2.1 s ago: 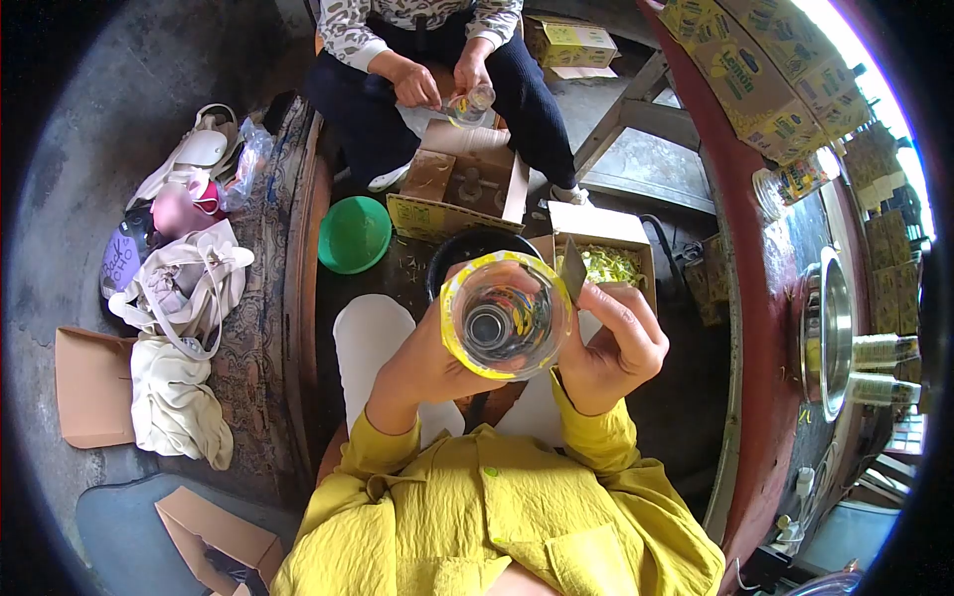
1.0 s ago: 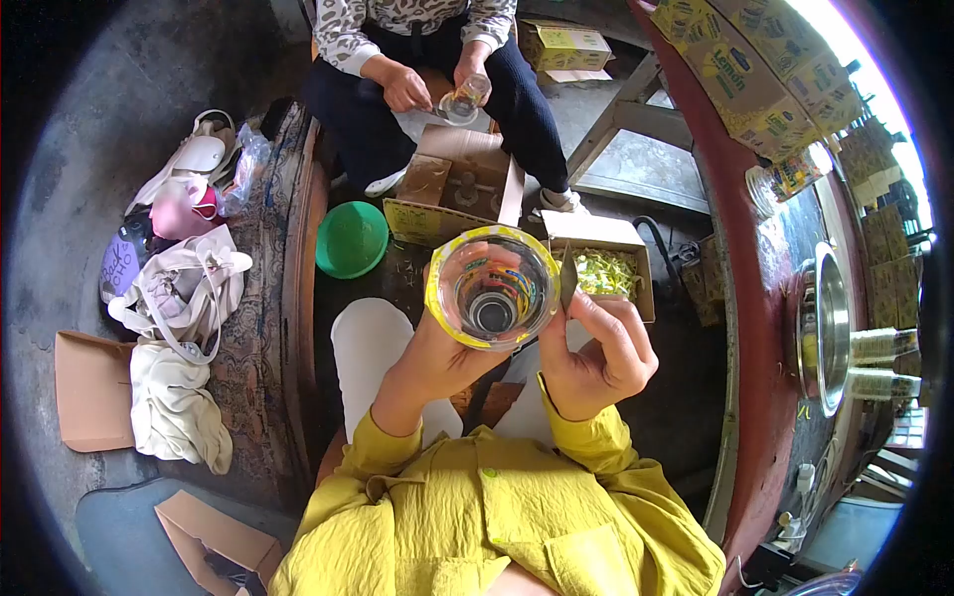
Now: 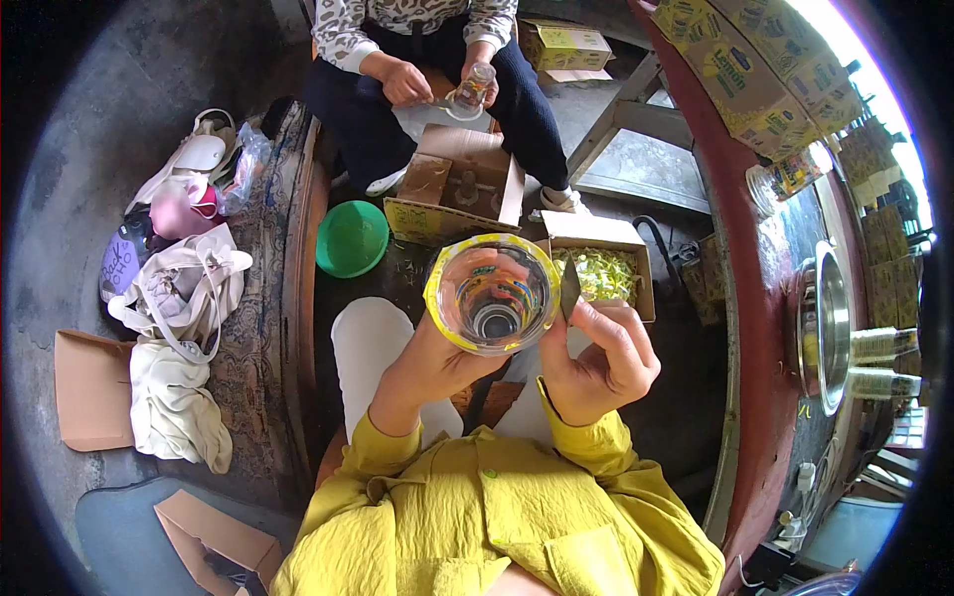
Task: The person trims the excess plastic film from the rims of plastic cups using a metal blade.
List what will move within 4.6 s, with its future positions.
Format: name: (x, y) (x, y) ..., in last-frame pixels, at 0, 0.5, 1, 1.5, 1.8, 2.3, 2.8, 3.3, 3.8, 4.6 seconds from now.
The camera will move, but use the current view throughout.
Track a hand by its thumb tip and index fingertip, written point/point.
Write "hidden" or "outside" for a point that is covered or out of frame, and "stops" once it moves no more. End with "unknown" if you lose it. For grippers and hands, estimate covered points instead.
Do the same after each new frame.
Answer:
small metal blade: (569, 289) (571, 289) (565, 276) (573, 290) (577, 284) (595, 280) (571, 304) (585, 291) (576, 297) (584, 296)
left hand: (522, 353)/(498, 254) (522, 357)/(498, 253) (523, 364)/(497, 258) (531, 356)/(507, 257) (533, 355)/(511, 262) (537, 361)/(512, 256) (540, 344)/(495, 242) (537, 356)/(508, 259) (532, 350)/(499, 249) (527, 362)/(503, 258)
right hand: (555, 306)/(573, 298) (555, 310)/(572, 300) (551, 301)/(569, 292) (557, 309)/(575, 303) (563, 304)/(580, 297) (573, 303)/(596, 293) (560, 316)/(577, 317) (571, 306)/(587, 301) stops

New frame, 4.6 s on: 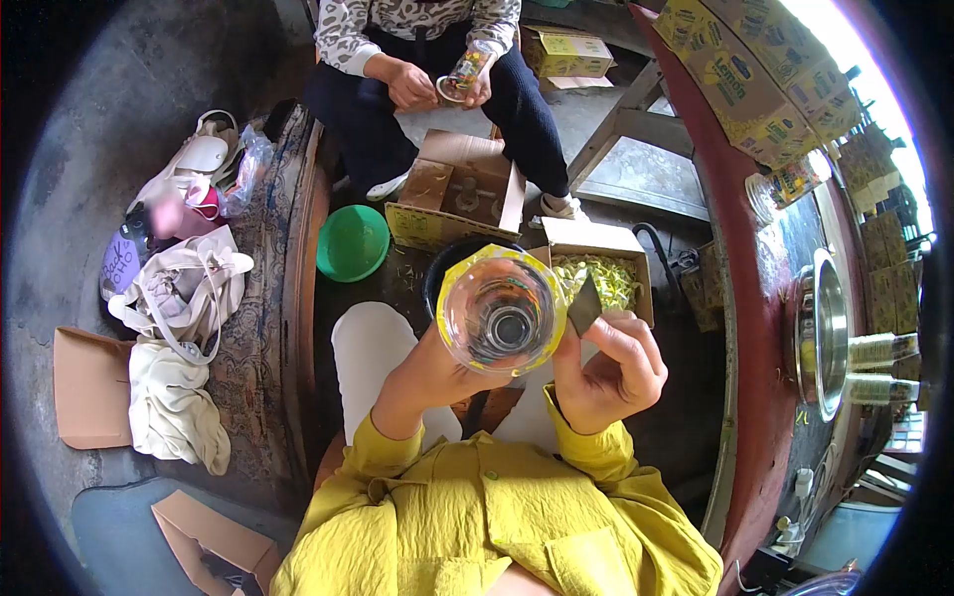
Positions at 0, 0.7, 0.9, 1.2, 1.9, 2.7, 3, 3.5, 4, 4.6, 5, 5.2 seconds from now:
small metal blade: (584, 304) (591, 304) (582, 304) (577, 306) (579, 294) (574, 293) (567, 298) (560, 297) (577, 288) (575, 292) (569, 303) (574, 295)
left hand: (527, 368)/(505, 266) (524, 367)/(504, 262) (529, 351)/(501, 247) (533, 355)/(500, 250) (530, 349)/(499, 260) (525, 346)/(495, 267) (532, 348)/(494, 263) (533, 329)/(483, 260) (540, 350)/(489, 264) (541, 350)/(495, 263) (536, 341)/(485, 258) (539, 348)/(494, 266)
right hand: (567, 318)/(585, 315) (566, 322)/(592, 318) (564, 322)/(586, 316) (562, 323)/(579, 317) (562, 311)/(580, 307) (561, 312)/(577, 305) (557, 315)/(571, 312) (549, 315)/(562, 312) (556, 311)/(574, 305) (564, 311)/(578, 304) (557, 318)/(572, 314) (561, 314)/(574, 307)

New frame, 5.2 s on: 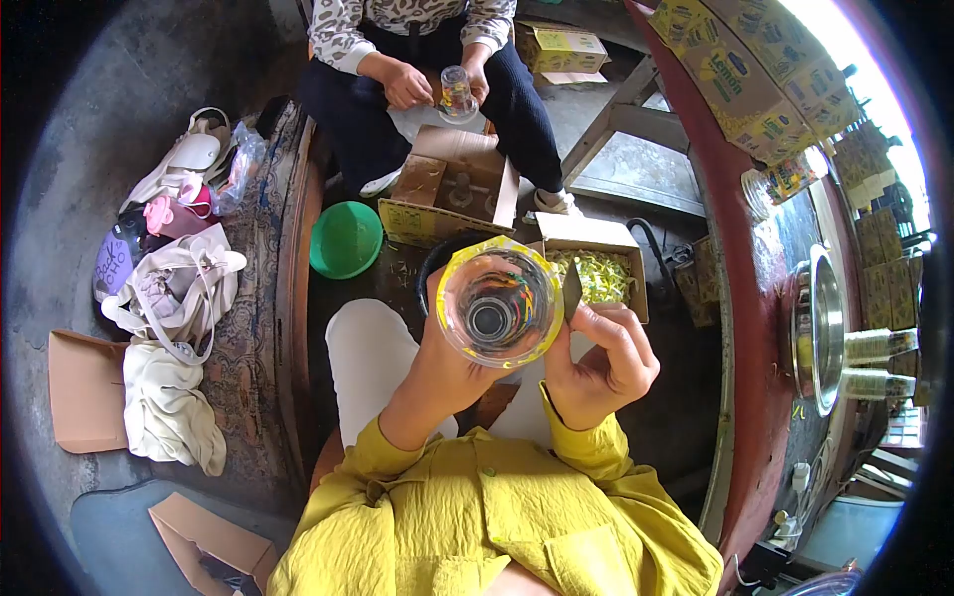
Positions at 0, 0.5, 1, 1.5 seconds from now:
left hand: (538, 344)/(492, 262) (531, 372)/(507, 278) (516, 354)/(510, 261) (513, 351)/(500, 254)

